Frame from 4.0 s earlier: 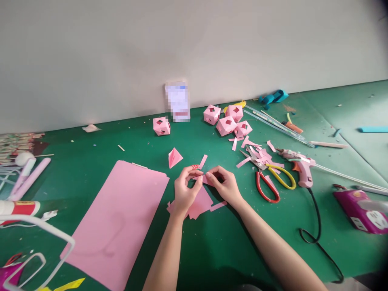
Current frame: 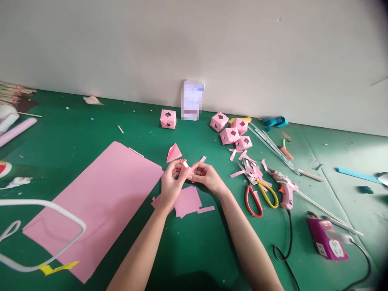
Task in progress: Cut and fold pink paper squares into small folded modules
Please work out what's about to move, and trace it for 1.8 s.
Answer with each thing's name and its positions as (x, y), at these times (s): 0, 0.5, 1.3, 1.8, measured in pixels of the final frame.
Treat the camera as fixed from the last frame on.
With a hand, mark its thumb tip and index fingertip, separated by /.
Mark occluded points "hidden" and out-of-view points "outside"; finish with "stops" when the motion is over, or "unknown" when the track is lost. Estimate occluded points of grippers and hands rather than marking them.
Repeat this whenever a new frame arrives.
left hand: (190, 168)/(185, 162) (187, 167)/(185, 163) (183, 166)/(180, 160) (180, 163)/(177, 160)
right hand: (188, 176)/(190, 173) (191, 170)/(193, 173) (189, 167)/(190, 169) (190, 168)/(186, 164)

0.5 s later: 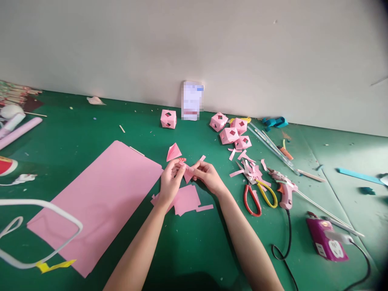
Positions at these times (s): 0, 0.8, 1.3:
left hand: (186, 165)/(184, 162) (182, 164)/(179, 159) (179, 161)/(176, 159)
right hand: (190, 169)/(192, 172) (188, 166)/(189, 168) (189, 167)/(185, 163)

